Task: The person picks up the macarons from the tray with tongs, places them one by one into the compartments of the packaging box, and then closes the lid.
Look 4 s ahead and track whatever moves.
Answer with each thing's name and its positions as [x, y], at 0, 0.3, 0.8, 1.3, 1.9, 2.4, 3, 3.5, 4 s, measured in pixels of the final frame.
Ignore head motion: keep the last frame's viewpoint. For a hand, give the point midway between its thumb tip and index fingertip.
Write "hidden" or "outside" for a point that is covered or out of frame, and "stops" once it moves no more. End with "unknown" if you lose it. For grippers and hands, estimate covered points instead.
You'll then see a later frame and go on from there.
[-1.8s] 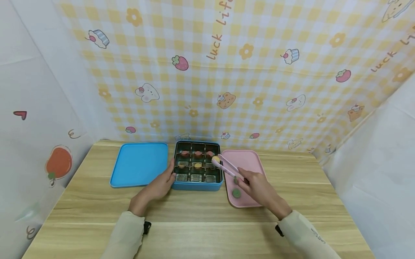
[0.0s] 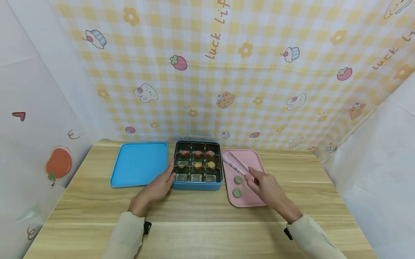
pink tongs: [239, 166] [248, 175] [251, 186] [250, 187] [248, 182] [239, 177] [221, 176] [206, 177] [199, 180]
green macaron: [238, 180] [238, 180] [238, 180] [238, 179] [236, 172] [226, 167] [208, 167] [192, 170] [184, 173]
right hand: [246, 174] [255, 183] [260, 194] [258, 195] [256, 190] [246, 184] [229, 184] [213, 184] [204, 186]

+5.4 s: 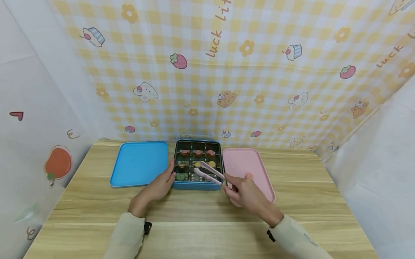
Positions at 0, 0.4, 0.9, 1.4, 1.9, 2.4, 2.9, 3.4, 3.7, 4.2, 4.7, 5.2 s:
pink tongs: [212, 174] [234, 180] [250, 193] [253, 197] [253, 198] [253, 197] [253, 192] [251, 181] [245, 177] [233, 173] [224, 175] [216, 177]
green macaron: [238, 193] [238, 193] [238, 193] [238, 193] [238, 192] [237, 192] [238, 185] [235, 173] [229, 169] [217, 167] [208, 170] [200, 174]
right hand: [220, 183] [242, 187] [258, 198] [264, 204] [263, 205] [263, 206] [264, 201] [262, 190] [254, 186] [243, 181] [232, 182] [224, 184]

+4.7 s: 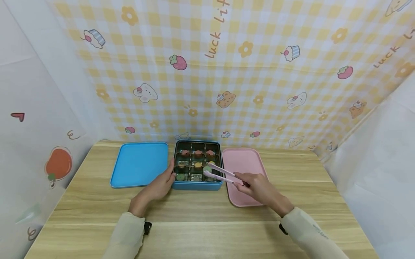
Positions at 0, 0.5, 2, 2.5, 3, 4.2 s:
pink tongs: [223, 175] [215, 177] [216, 176] [232, 173] [246, 175] [260, 182]
green macaron: [207, 170] [200, 174] [196, 178] stops
right hand: [232, 182] [223, 184] [224, 182] [241, 180] [254, 183] [271, 190]

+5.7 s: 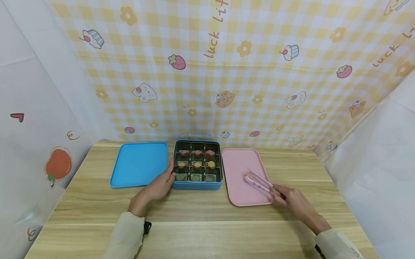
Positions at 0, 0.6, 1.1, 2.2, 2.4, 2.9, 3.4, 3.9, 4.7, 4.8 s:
pink tongs: [261, 183] [255, 180] [244, 177] [227, 178] [226, 179] [225, 179] [229, 175] [238, 172] [241, 181] [241, 181]
pink macaron: [249, 176] [242, 172] [231, 168] [214, 171] [213, 173] [212, 179] stops
right hand: [271, 192] [265, 188] [254, 184] [236, 186] [236, 186] [235, 186] [239, 183] [245, 179] [248, 191] [248, 192]

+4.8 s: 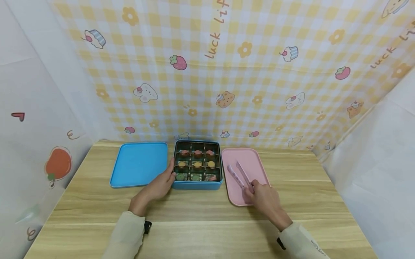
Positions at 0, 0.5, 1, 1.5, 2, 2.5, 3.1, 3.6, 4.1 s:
left hand: [171, 165] [171, 165] [164, 163] [134, 158] [120, 158] [116, 162] [111, 166] [108, 168] [100, 168]
right hand: [248, 192] [248, 191] [234, 171] [207, 161] [175, 157] [159, 164] [155, 170] stops

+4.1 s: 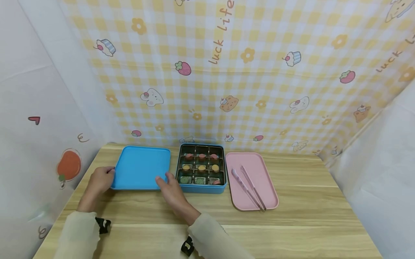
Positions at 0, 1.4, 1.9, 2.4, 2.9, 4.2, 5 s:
blue box lid: [142, 168] [143, 164] [154, 160] [165, 160] [176, 161] [194, 161] [199, 153]
right hand: [158, 174] [164, 170] [179, 166] [190, 163] [200, 165] [217, 169] [222, 164]

